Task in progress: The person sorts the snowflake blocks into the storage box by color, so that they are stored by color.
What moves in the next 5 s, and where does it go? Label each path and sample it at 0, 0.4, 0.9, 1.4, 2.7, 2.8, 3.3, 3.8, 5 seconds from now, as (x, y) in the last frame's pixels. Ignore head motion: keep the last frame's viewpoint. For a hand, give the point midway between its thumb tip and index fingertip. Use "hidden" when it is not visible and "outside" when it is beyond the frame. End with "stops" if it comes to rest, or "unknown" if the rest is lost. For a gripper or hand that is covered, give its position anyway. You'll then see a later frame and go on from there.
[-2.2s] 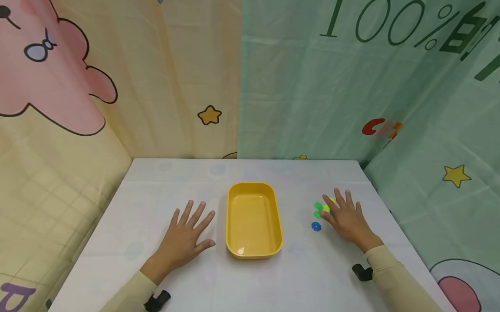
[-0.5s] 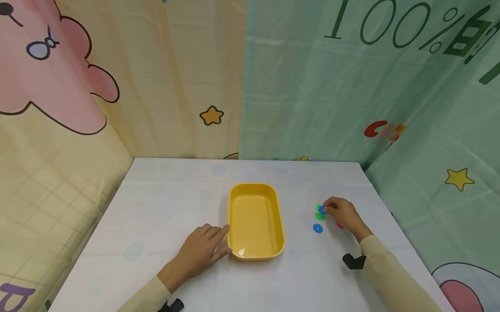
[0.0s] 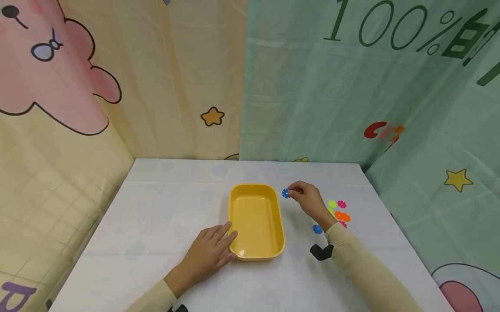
blue snowflake block: (286, 193) (261, 191) (251, 193) (246, 197) (241, 203) stops
right hand: (286, 191) (261, 190) (252, 193) (248, 196) (242, 203) (243, 202) (264, 192) (311, 210) (323, 228)

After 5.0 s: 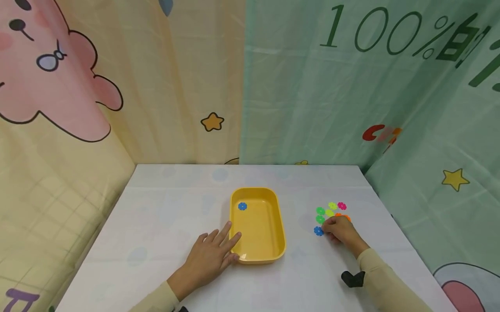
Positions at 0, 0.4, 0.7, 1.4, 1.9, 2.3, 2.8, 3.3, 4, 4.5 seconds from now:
blue snowflake block: (319, 231) (319, 231) (319, 231) (317, 229) (318, 230) (318, 230) (315, 227) (309, 217) (300, 203) (290, 198)
right hand: (323, 230) (322, 231) (320, 232) (318, 233) (319, 232) (320, 231) (317, 226) (311, 217) (301, 203) (292, 198)

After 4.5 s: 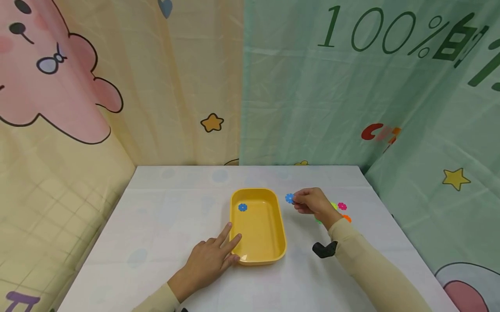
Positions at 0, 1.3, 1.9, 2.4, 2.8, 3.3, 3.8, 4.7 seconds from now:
blue snowflake block: (290, 198) (258, 196) (251, 202) (253, 204) stops
right hand: (292, 198) (260, 195) (252, 202) (254, 205) (256, 204) (254, 205) (256, 205) (251, 210)

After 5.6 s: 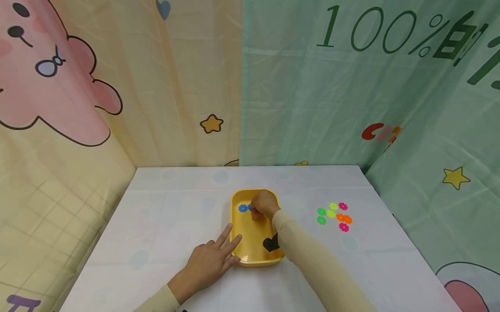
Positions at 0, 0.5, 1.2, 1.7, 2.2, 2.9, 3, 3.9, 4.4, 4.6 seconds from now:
right hand: (251, 209) (257, 194) (290, 192) (319, 196) (345, 202) (357, 215) (356, 217) (348, 218) stops

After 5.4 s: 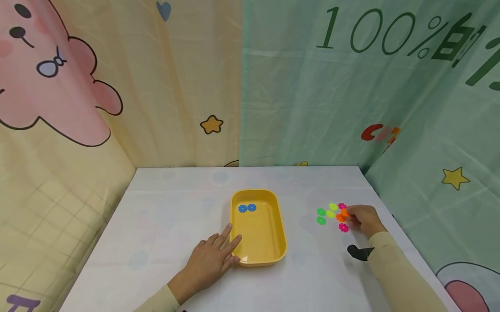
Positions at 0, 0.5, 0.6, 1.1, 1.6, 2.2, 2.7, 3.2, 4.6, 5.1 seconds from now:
orange snowflake block: (345, 212) (331, 205) (329, 204) (311, 198) (292, 195) (275, 197) (262, 201) (252, 204) (242, 217) (242, 217)
right hand: (348, 211) (334, 203) (331, 202) (313, 196) (294, 192) (276, 195) (264, 198) (254, 202) (244, 216) (244, 214)

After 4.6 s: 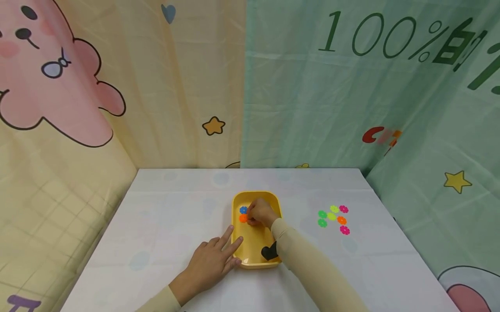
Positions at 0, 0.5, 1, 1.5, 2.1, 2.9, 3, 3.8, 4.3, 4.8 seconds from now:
right hand: (245, 217) (246, 215) (248, 206) (268, 195) (303, 194) (350, 209) (351, 211) (344, 220) stops

